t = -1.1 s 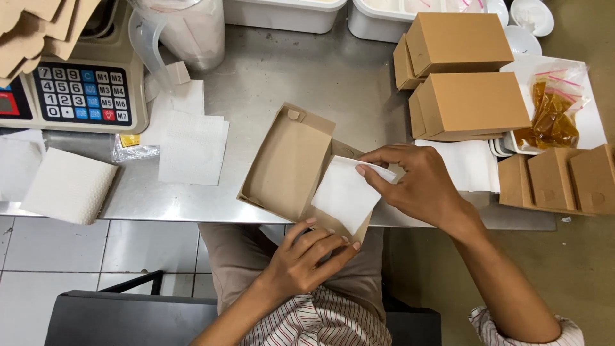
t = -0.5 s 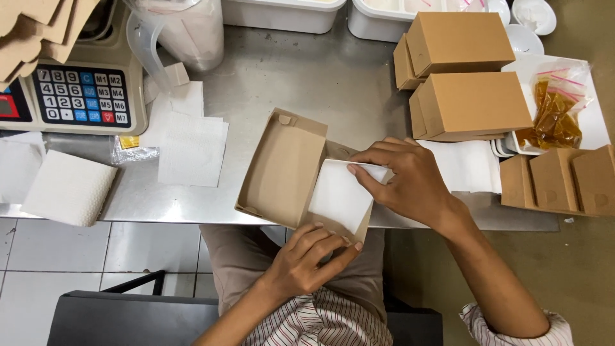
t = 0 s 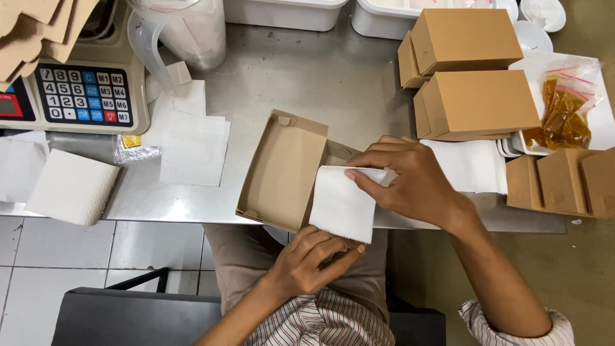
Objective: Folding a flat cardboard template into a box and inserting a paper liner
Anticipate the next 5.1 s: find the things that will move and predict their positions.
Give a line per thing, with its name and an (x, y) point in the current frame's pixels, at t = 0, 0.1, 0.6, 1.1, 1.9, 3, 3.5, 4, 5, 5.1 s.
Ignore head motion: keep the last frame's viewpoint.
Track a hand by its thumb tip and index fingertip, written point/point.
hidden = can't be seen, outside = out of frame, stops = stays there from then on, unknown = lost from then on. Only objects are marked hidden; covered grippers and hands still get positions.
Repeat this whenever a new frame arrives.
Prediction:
open brown cardboard box: (307, 180) (309, 179) (308, 180) (310, 180) (311, 180) (317, 175) (318, 174) (320, 175) (319, 168) (319, 169)
white paper liner: (344, 202) (343, 199) (340, 190) (341, 183) (340, 182) (345, 182) (347, 182) (352, 187) (345, 179) (344, 179)
left hand: (356, 250)/(359, 249) (354, 250)/(359, 249) (353, 250)/(362, 249) (355, 245)/(365, 245) (353, 246)/(366, 243) (361, 241)/(372, 240) (359, 239)/(372, 239) (327, 173)/(348, 155) (333, 135)/(342, 131) (333, 135)/(341, 132)
right hand: (347, 174)/(346, 170) (345, 172)/(342, 166) (345, 162)/(341, 158) (375, 149)/(359, 134) (357, 201)/(369, 185) (364, 192)/(372, 180) (366, 164)/(365, 137) (370, 162)/(357, 151) (374, 157)/(363, 144) (375, 161)/(363, 146)

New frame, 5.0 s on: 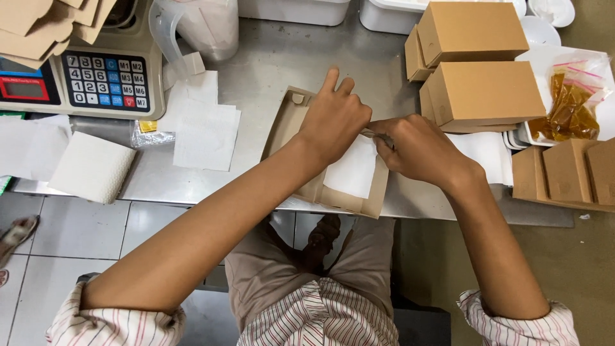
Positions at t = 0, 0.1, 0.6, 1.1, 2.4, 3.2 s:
open brown cardboard box: (328, 157) (327, 157) (327, 157) (328, 157) (331, 161) (315, 93)
white paper liner: (353, 167) (352, 168) (353, 169) (354, 170) (357, 168) (332, 125)
left hand: (342, 125)/(351, 121) (342, 125)/(350, 122) (337, 133)/(346, 125) (338, 135)/(346, 126) (330, 181)/(351, 114) (331, 172)/(307, 133)
right hand: (381, 145)/(371, 134) (383, 149)/(371, 135) (380, 144)/(371, 133) (381, 156)/(371, 132) (378, 152)/(369, 126) (361, 101)/(356, 98)

